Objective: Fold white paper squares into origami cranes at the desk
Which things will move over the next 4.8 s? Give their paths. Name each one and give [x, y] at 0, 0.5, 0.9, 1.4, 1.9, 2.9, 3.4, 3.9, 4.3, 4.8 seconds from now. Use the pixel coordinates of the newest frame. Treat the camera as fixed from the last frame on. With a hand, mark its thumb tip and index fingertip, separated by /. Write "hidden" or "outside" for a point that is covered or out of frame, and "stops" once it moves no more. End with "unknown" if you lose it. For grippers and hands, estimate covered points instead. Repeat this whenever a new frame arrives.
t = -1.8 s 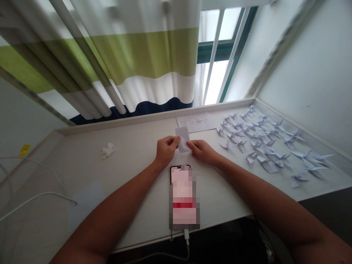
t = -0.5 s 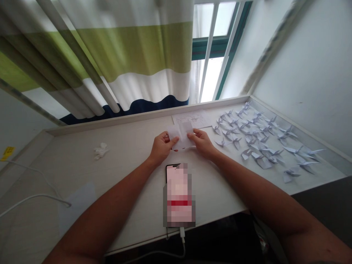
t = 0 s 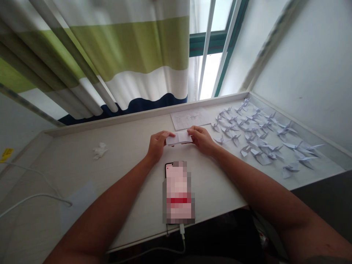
left hand: [171, 133]/[174, 137] [181, 139]/[175, 131] [182, 139]/[181, 142] [183, 140]/[180, 146] [183, 140]/[181, 144] [178, 134]/[176, 138] [177, 132]/[176, 138] [175, 132]/[174, 142] [182, 135]/[173, 141] [178, 132]/[173, 133]
right hand: [185, 130]/[190, 134] [180, 140]/[181, 140] [182, 133]/[182, 137] [184, 130]/[184, 137] [184, 129]/[184, 135] [179, 133]/[185, 145] [178, 136]/[183, 147] [178, 135]/[191, 147] [173, 142]/[172, 137] [182, 134]/[182, 137]

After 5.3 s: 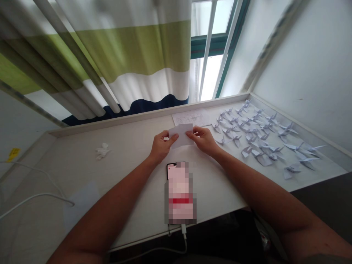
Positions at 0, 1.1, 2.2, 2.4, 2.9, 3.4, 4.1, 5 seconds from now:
left hand: [181, 134]/[178, 134] [178, 132]/[175, 127] [176, 132]/[173, 129] [175, 132]/[173, 131] [180, 136]/[179, 132] [181, 135]/[179, 134] [183, 139]/[184, 139] [181, 137]/[178, 137]
right hand: [185, 131]/[187, 135] [189, 129]/[188, 128] [189, 131]/[189, 128] [188, 131]/[188, 129] [186, 133]/[185, 132] [184, 135]/[184, 134] [181, 138]/[181, 140] [195, 122]/[189, 128]

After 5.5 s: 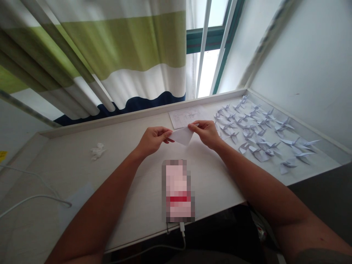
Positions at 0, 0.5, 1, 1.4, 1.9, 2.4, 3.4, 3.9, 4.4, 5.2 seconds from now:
white origami paper square: [182, 136] [183, 135] [181, 128] [183, 134] [181, 132] [180, 129] [179, 133] [179, 137] [179, 138] [180, 142]
left hand: [177, 132]/[175, 134] [172, 132]/[170, 139] [172, 129]/[171, 135] [174, 126]/[175, 130] [177, 133]/[167, 135] [174, 130]/[170, 123] [174, 132]/[171, 131] [181, 138]/[180, 132] [183, 136]/[180, 135] [175, 142]/[175, 144]
right hand: [188, 125]/[188, 128] [190, 123]/[190, 127] [186, 124]/[190, 127] [185, 129]/[187, 129] [187, 125]/[190, 120] [188, 126]/[188, 124] [184, 130]/[185, 129] [183, 134]/[183, 133] [180, 137]/[180, 135] [182, 137]/[181, 137]

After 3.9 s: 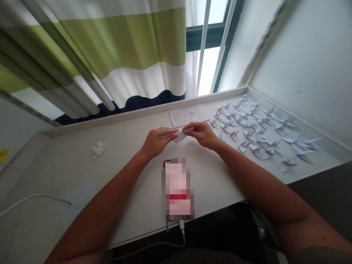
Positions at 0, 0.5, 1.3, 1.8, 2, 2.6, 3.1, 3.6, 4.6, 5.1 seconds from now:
left hand: [180, 136]/[180, 130] [182, 135]/[179, 134] [175, 140]/[175, 143] [177, 137]/[179, 138] [179, 136]/[180, 136] [174, 135]/[175, 136] [173, 135]/[174, 136] [163, 121]/[166, 128] [172, 129]/[171, 128] [180, 135]/[180, 133]
right hand: [182, 132]/[182, 132] [180, 135]/[180, 133] [181, 135]/[181, 136] [180, 135]/[181, 136] [181, 134]/[181, 134] [183, 131]/[185, 134] [182, 133]/[181, 132] [186, 124]/[187, 128] [186, 127]/[184, 128] [180, 133]/[180, 137]

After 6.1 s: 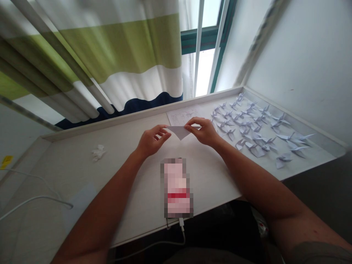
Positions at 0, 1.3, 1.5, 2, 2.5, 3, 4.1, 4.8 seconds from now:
white origami paper square: [179, 132] [177, 141] [176, 146] [183, 133] [182, 134] [180, 131] [174, 129] [174, 128]
left hand: [171, 133]/[169, 129] [175, 133]/[174, 129] [178, 138]/[175, 127] [179, 138]/[175, 137] [181, 139]/[177, 134] [175, 133]/[172, 129] [173, 132]/[168, 131] [167, 130]/[168, 125]
right hand: [183, 127]/[184, 131] [178, 134]/[171, 132] [175, 138]/[168, 133] [178, 128]/[184, 129] [178, 127]/[186, 129] [179, 125]/[183, 127] [180, 128]/[183, 129] [180, 129]/[179, 124]

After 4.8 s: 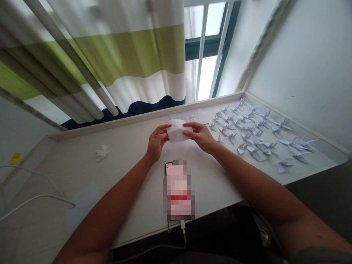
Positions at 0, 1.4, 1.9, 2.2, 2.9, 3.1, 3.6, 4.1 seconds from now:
white origami paper square: [177, 131] [177, 132] [175, 136] [175, 137] [180, 139] stops
left hand: [170, 132]/[172, 127] [179, 135]/[175, 131] [179, 136]/[174, 137] [178, 135]/[173, 136] [182, 137]/[179, 135] [182, 137]/[179, 140] [179, 137]/[176, 136] [181, 134]/[177, 138]
right hand: [183, 132]/[182, 126] [179, 135]/[178, 130] [177, 136]/[175, 136] [175, 140]/[174, 137] [178, 136]/[177, 135] [177, 136]/[180, 138] [175, 138]/[181, 142] [176, 131]/[180, 139]

